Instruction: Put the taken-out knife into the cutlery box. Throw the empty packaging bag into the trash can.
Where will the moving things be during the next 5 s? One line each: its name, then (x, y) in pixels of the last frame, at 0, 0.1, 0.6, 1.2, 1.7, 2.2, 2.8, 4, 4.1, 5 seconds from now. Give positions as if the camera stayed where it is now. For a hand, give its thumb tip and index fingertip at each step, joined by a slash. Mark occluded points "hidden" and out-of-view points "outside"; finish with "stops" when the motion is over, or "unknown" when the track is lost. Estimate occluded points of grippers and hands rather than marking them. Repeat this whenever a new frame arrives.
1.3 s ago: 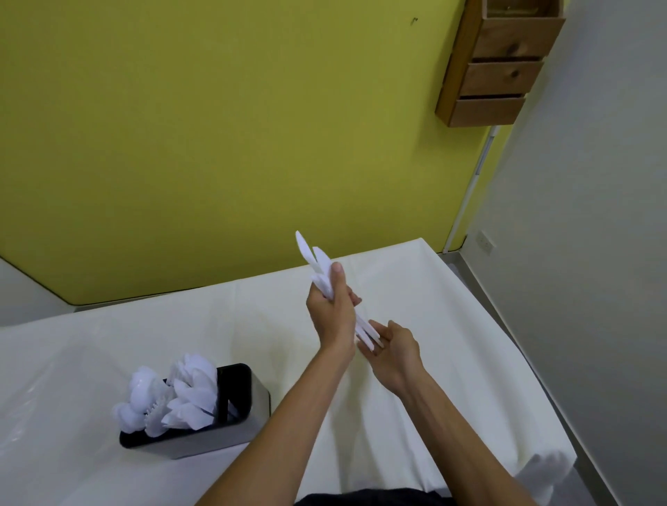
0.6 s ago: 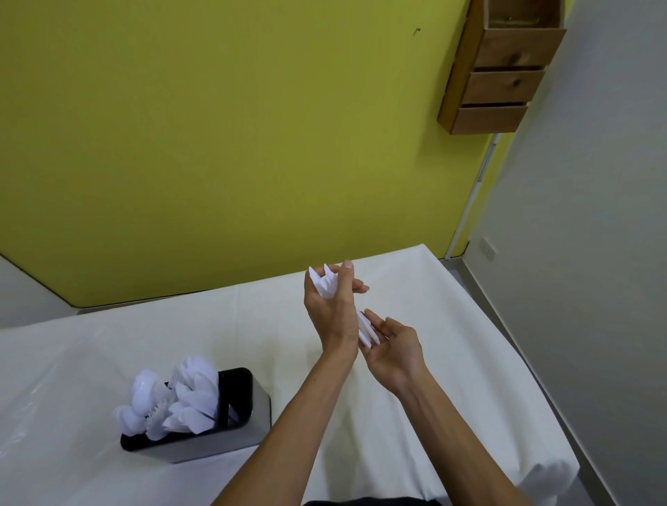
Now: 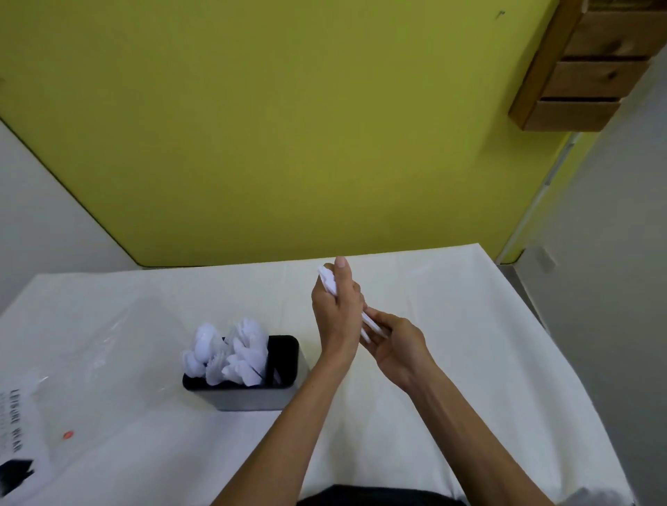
bunch of white plastic knives: (349, 304) (327, 299) (241, 325) (233, 323) (250, 335) hidden hidden hidden hidden hidden
clear plastic packaging bag with Leisure Wear label: (83, 391) (83, 391) (83, 391) (83, 391) (83, 391) (83, 391) (83, 391) (83, 371) (68, 365) (65, 300)
left hand: (341, 259)/(347, 289) (318, 254)/(324, 286) (252, 279)/(240, 308) (246, 288)/(248, 316) (250, 322)/(269, 322) (255, 335)/(267, 314) (145, 308)/(161, 292) outside outside outside/(19, 238)
right hand: (371, 319)/(356, 311) (352, 319)/(335, 316) (294, 349)/(287, 332) (296, 349)/(288, 332) (297, 349)/(289, 332) (285, 359)/(284, 326) (236, 326)/(219, 296) (124, 358)/(118, 345) (121, 351)/(118, 327) (173, 328)/(185, 328)

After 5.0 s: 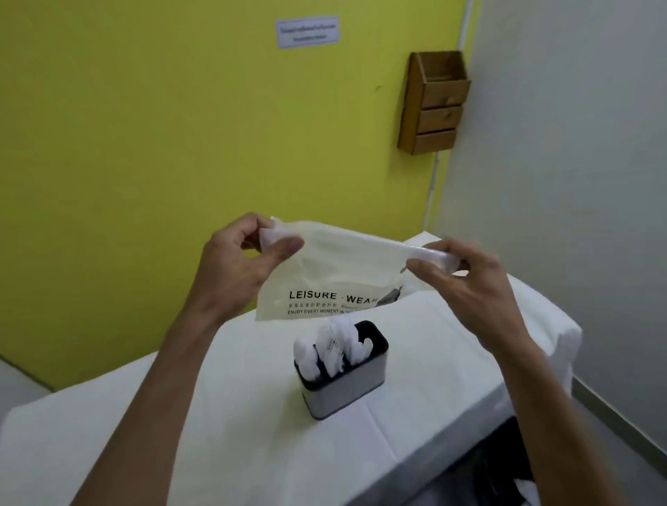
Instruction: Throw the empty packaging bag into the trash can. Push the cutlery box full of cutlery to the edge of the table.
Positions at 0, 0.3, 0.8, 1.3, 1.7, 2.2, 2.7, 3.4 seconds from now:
grey cutlery box with black rim: (343, 376) (343, 376) (343, 376) (343, 376) (343, 376) (343, 376) (351, 377) (287, 323)
clear plastic packaging bag with Leisure Wear label: (342, 269) (512, 285) outside (603, 476) (604, 465) hidden hidden hidden
left hand: (299, 241)/(278, 249) (449, 226)/(425, 251) (637, 467)/(627, 454) (586, 480)/(589, 479) (574, 429)/(571, 421) (433, 364)/(437, 352) (356, 383)/(316, 357) (279, 330)/(252, 303)
right hand: (411, 262)/(416, 260) (552, 324)/(556, 302) outside (620, 489)/(631, 499) (601, 437)/(590, 427) (455, 364)/(441, 344) (370, 376)/(356, 334) (302, 323)/(293, 290)

